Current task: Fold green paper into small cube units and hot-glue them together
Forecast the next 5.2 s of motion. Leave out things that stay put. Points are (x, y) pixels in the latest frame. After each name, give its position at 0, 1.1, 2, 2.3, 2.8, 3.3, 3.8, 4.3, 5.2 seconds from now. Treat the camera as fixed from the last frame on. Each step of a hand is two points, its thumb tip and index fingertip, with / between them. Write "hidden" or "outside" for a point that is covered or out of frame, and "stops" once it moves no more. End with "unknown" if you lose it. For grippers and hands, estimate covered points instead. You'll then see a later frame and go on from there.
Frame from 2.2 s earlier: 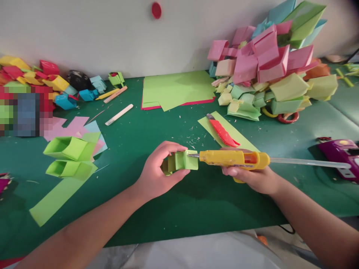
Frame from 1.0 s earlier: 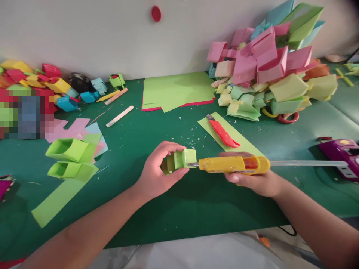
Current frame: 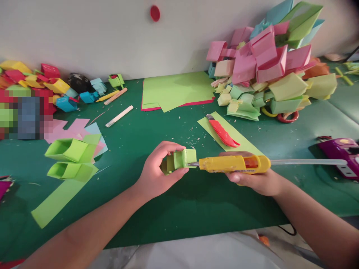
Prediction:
yellow hot glue gun: (235, 163) (235, 161) (235, 158) (236, 157) stops
right hand: (227, 178)/(228, 178) (226, 174)/(220, 168) (227, 171)/(222, 170) (226, 169)/(224, 171) (227, 168)/(226, 171) (227, 167)/(225, 170) (226, 168)/(223, 169) (228, 168)/(224, 168) (228, 167)/(229, 171)

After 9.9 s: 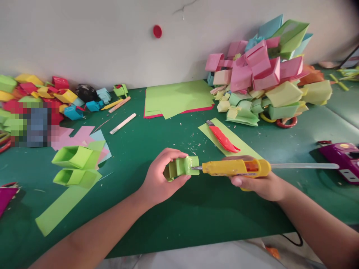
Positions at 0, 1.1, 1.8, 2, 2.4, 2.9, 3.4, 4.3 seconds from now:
right hand: (230, 181)/(224, 176) (231, 185)/(227, 184) (231, 183)/(227, 182) (232, 183)/(227, 182) (232, 182)/(225, 180) (231, 180)/(224, 179) (231, 179)/(222, 178) (229, 176)/(222, 172)

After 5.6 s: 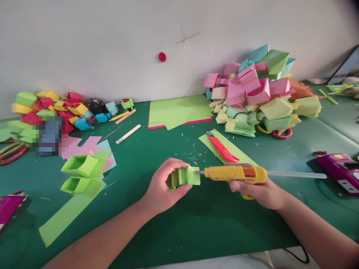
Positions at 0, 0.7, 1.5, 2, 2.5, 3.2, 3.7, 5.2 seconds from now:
right hand: (229, 183)/(229, 185) (228, 181)/(229, 187) (228, 182)/(233, 188) (228, 182)/(231, 188) (229, 184)/(231, 189) (231, 189)/(228, 188) (232, 192)/(228, 191) (232, 192)/(232, 194)

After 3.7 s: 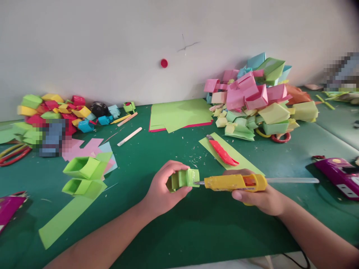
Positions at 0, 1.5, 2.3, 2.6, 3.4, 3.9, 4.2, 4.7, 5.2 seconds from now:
yellow hot glue gun: (236, 182) (237, 182) (238, 182) (238, 182) (237, 179) (237, 177) (237, 175) stops
right hand: (232, 195)/(228, 194) (231, 194)/(232, 196) (233, 194)/(235, 196) (232, 193)/(229, 193) (232, 190)/(228, 189) (231, 187)/(233, 192) (230, 185)/(231, 190) (230, 183)/(230, 189) (231, 184)/(227, 187)

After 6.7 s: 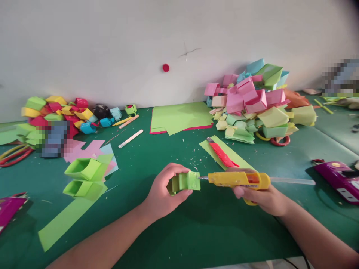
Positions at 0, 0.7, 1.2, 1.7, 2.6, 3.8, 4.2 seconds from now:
right hand: (234, 190)/(233, 192) (235, 192)/(225, 186) (235, 195)/(228, 193) (236, 196)/(231, 196) (236, 197)/(232, 194) (236, 198)/(239, 201) (237, 195)/(238, 199)

